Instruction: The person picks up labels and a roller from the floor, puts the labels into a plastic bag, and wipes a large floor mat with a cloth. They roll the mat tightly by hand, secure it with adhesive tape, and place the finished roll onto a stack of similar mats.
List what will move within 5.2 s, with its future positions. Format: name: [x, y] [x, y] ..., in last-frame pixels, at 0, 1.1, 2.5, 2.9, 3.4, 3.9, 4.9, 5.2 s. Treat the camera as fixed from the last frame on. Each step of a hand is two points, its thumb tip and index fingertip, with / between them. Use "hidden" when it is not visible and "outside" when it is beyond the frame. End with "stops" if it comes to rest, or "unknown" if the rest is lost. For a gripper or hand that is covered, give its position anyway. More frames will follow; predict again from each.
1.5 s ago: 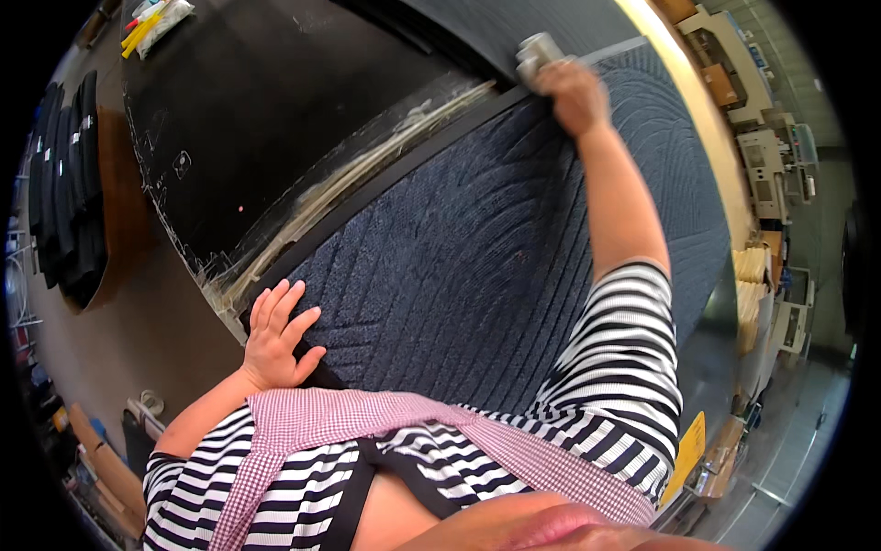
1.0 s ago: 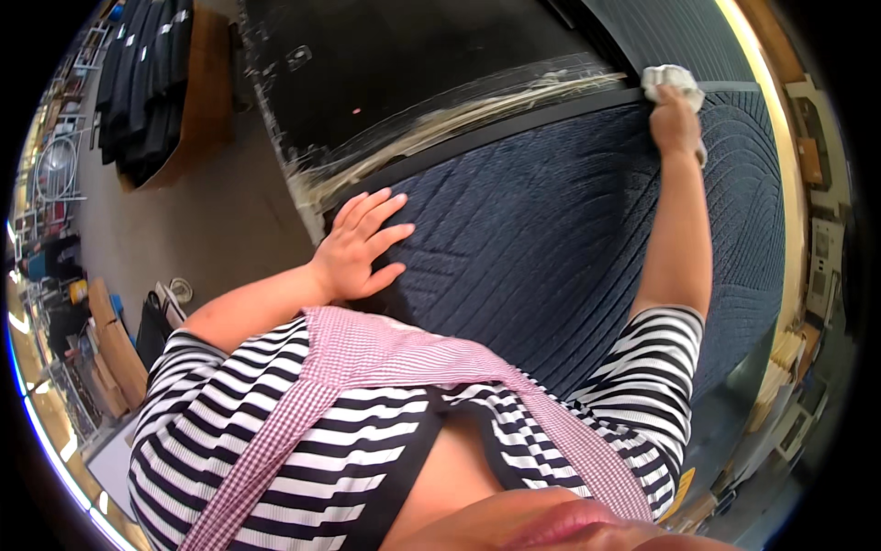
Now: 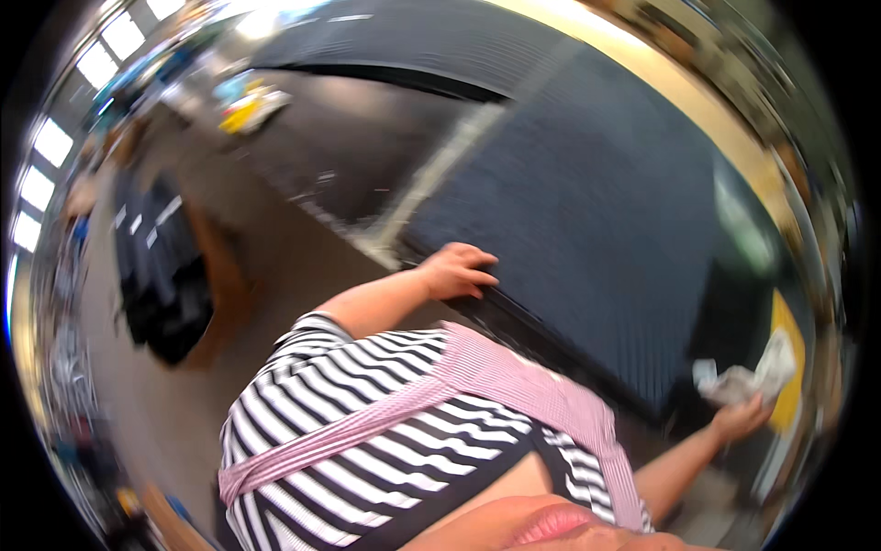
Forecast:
dark blue patterned floor mat: [599, 220] [575, 187] [594, 239] [582, 260] [561, 285] [544, 307] [554, 256] [555, 267]
white wiping cloth: [757, 375] hidden [736, 388] stops
left hand: [475, 296]/[493, 282] [529, 239]/[529, 235] [503, 282]/[505, 261] [481, 273]/[501, 259] [461, 310]/[466, 301] [469, 316]/[456, 313] [430, 328]/[433, 315] [416, 306]/[406, 289]
right hand: [753, 397]/[768, 390] [638, 307]/[645, 298] [601, 337]/[606, 321] [593, 351]/[603, 339] [579, 383]/[583, 384] [576, 391]/[578, 398] [604, 412]/[610, 408] [620, 434]/[629, 425]

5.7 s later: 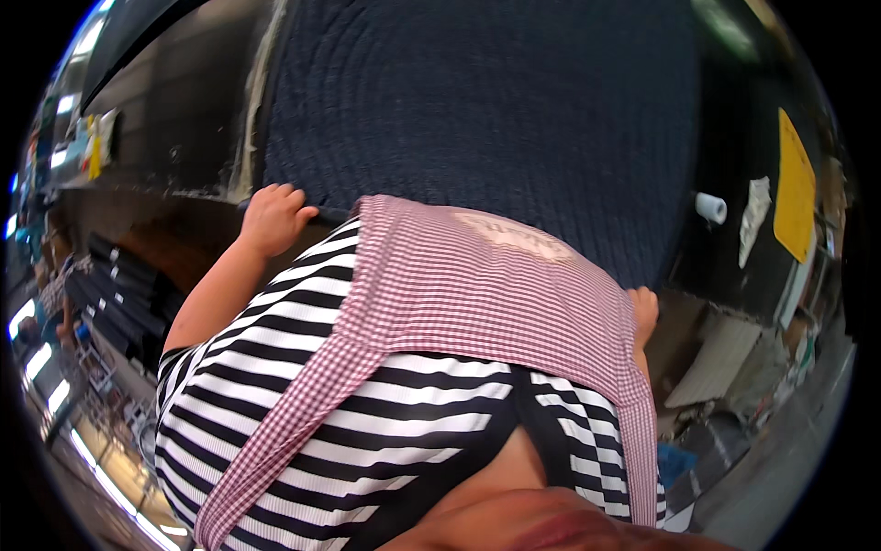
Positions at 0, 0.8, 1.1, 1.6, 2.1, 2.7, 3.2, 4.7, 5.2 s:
dark blue patterned floor mat: [489, 110] [492, 121] [496, 107] [489, 129] [499, 127] [500, 101] [525, 73] [508, 50] [497, 65]
left hand: [315, 210]/[296, 210] [317, 201]/[308, 197] [320, 218]/[315, 198] [321, 172]/[315, 171] [337, 137]/[333, 128] [356, 166]/[337, 147] [378, 73]/[362, 63] unknown
right hand: [621, 303]/[624, 299] [609, 278]/[621, 277] [617, 282]/[620, 269] [626, 255]/[635, 241] [634, 233]/[644, 250] [631, 236]/[644, 235] [654, 172]/[670, 190] [404, 60]/[408, 57] [693, 169]/[677, 184]

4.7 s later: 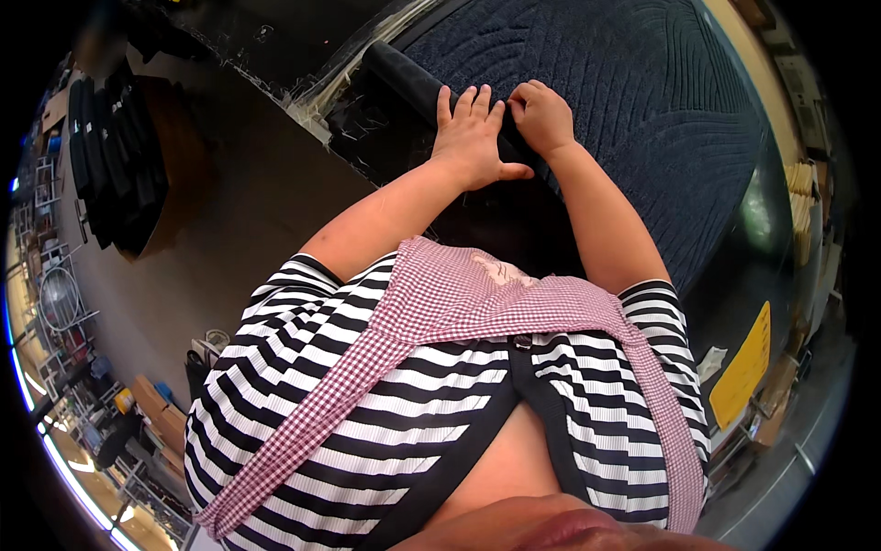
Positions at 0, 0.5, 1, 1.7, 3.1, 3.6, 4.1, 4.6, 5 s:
dark blue patterned floor mat: [599, 145] [588, 153] [581, 167] [611, 109] [632, 107] [636, 86] [640, 85] [649, 83] [593, 149]
right hand: [514, 99]/[518, 98] [685, 310]/[667, 316] [624, 362]/[654, 357] [627, 285]/[643, 288] [634, 258]/[666, 259] [654, 235]/[668, 241] [648, 211]/[690, 206] [671, 190]/[690, 188] [568, 290]/[609, 264]

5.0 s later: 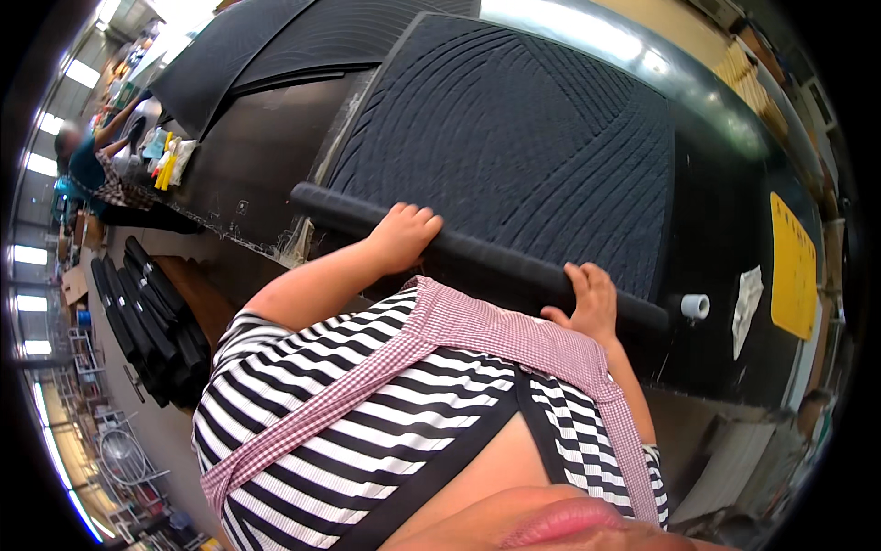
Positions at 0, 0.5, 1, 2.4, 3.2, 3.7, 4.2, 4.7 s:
dark blue patterned floor mat: [502, 186] [490, 181] [543, 178] [538, 221] [530, 214] [486, 198] [440, 191] [422, 199]
white wiping cloth: [746, 307] [746, 307] [746, 307] [749, 309] [683, 192] [644, 131] [488, 60] [402, 42]
left hand: [419, 256]/[434, 227] [458, 241]/[467, 211] [469, 238]/[485, 187] [429, 296]/[455, 251] [444, 288]/[458, 259] [448, 301]/[465, 262] [466, 281]/[478, 266] [473, 280]/[482, 268]
right hand: [550, 310]/[571, 268] [576, 246]/[587, 229] [571, 287]/[591, 225] [741, 309]/[744, 308] [671, 197]/[674, 193] [637, 146]/[641, 147] [452, 63]/[456, 62] [413, 56]/[411, 53]

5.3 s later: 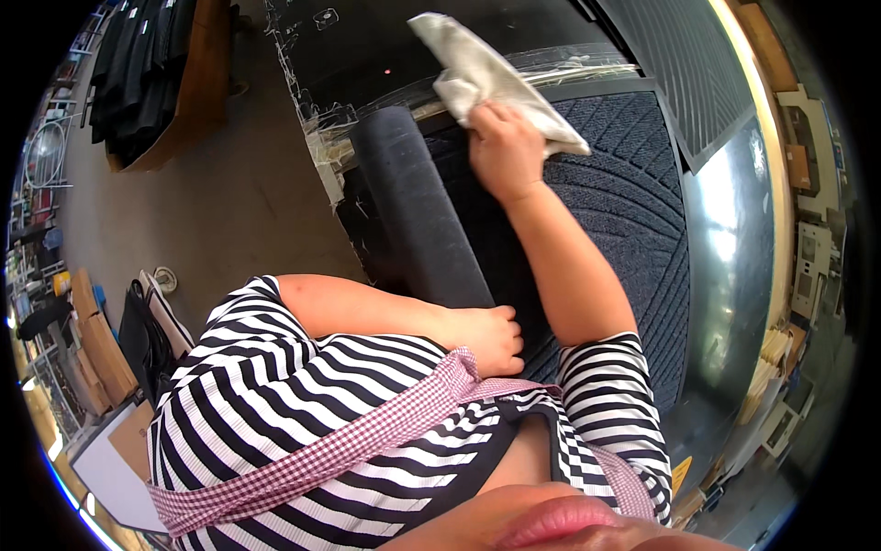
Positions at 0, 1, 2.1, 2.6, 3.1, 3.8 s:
dark blue patterned floor mat: [516, 269] [556, 337] [654, 278] [617, 331] [509, 353] [503, 372]
white wiping cloth: [489, 83] [588, 514] stops
left hand: [496, 369]/[500, 360] [454, 353]/[515, 336] [642, 304]/[675, 278] [555, 293]/[625, 306] [405, 127]/[403, 70] [389, 66]/[379, 65]
right hand: [477, 122]/[477, 124] [591, 485]/[611, 482] [618, 348]/[673, 333] [575, 369]/[630, 356] [550, 480]/[564, 469] [533, 507]/[534, 492]

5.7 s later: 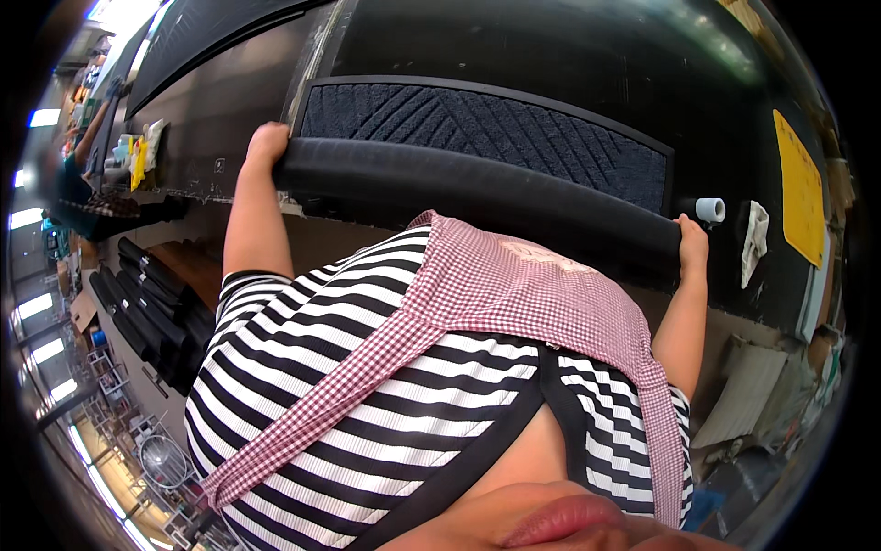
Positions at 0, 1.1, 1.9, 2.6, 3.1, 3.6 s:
dark blue patterned floor mat: [482, 172] [545, 189] [542, 196] [522, 203] [520, 204] [515, 195]
roll of clear tape: [710, 209] [741, 209] [579, 199] [541, 263] [538, 257] [537, 251]
left hand: [298, 121]/[297, 125] [516, 203]/[534, 179] [554, 213]/[570, 201] [532, 136]/[526, 115] [501, 193]/[506, 189] [497, 162]/[512, 140]
right hand: [686, 222]/[678, 228] [745, 219]/[743, 209] [561, 185]/[561, 183] [528, 253]/[556, 193] [530, 246]/[551, 208] [530, 239]/[550, 195]

